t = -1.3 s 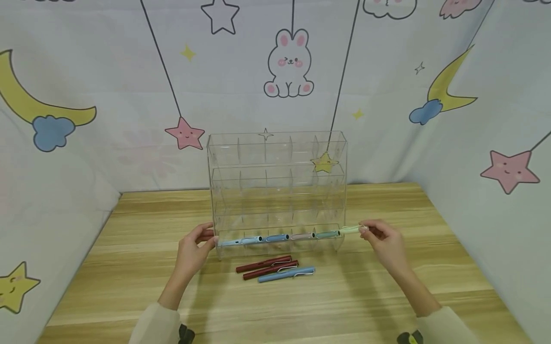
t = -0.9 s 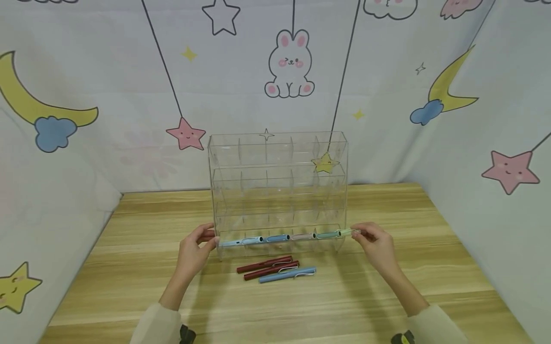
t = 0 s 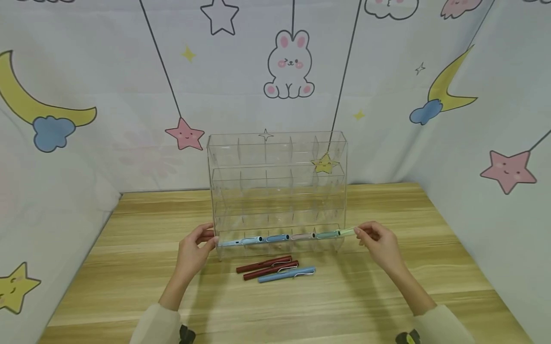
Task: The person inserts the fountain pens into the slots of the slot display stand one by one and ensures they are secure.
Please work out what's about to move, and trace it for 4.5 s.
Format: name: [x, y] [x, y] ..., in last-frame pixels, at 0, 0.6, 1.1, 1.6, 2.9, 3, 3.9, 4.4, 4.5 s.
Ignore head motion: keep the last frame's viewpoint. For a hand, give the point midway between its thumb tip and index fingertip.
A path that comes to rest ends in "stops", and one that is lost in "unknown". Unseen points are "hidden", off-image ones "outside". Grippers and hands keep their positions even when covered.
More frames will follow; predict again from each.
right hand: [349, 229] [350, 230] [340, 244] [309, 268] [301, 277] [301, 277] [300, 274] [301, 268] [302, 262]

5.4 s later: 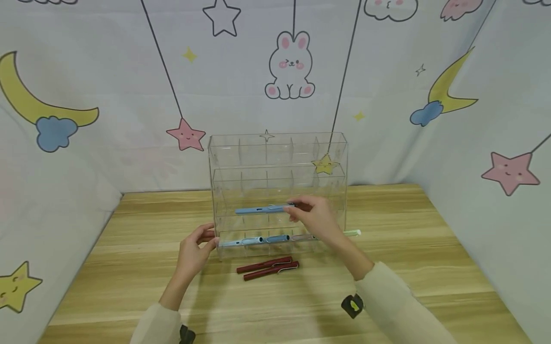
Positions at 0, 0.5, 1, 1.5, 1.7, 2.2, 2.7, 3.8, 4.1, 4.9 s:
blue fountain pen: [265, 209] [256, 210] [244, 211] stops
right hand: [280, 206] [264, 207] [250, 208] [249, 206] [251, 206] [252, 208] [256, 211] [275, 268] [283, 268] [286, 268]

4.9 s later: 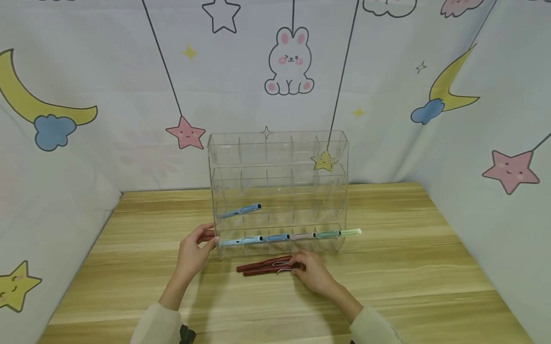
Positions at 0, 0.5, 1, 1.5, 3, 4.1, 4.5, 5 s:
dark red fountain pen: [273, 269] [273, 274] [272, 276] [274, 276] [291, 217] [272, 208] stops
right hand: [285, 267] [286, 273] [286, 275] [287, 273] [310, 215] [280, 204] stops

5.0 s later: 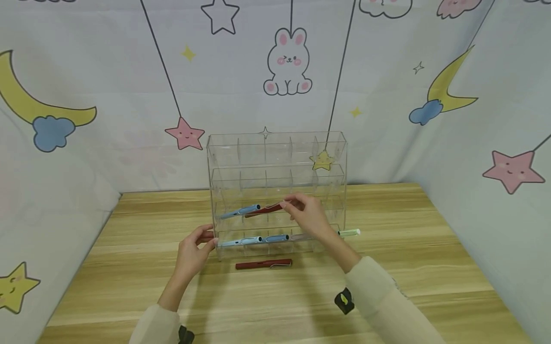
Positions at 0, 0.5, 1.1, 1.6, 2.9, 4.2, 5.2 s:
dark red fountain pen: [264, 264] [264, 264] [264, 264] [264, 264] [264, 264] [273, 269] [290, 241]
right hand: [277, 202] [278, 205] [281, 206] [283, 231] [279, 262] [286, 269] [310, 232]

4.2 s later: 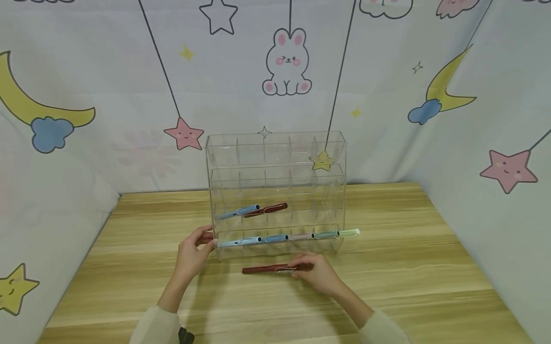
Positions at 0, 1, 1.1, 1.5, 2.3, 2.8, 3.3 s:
dark red fountain pen: [273, 269] [289, 241] [296, 229] [313, 206] [296, 204] [291, 205] [291, 205]
right hand: [285, 269] [309, 232] [317, 221] [331, 203] [306, 200] stops

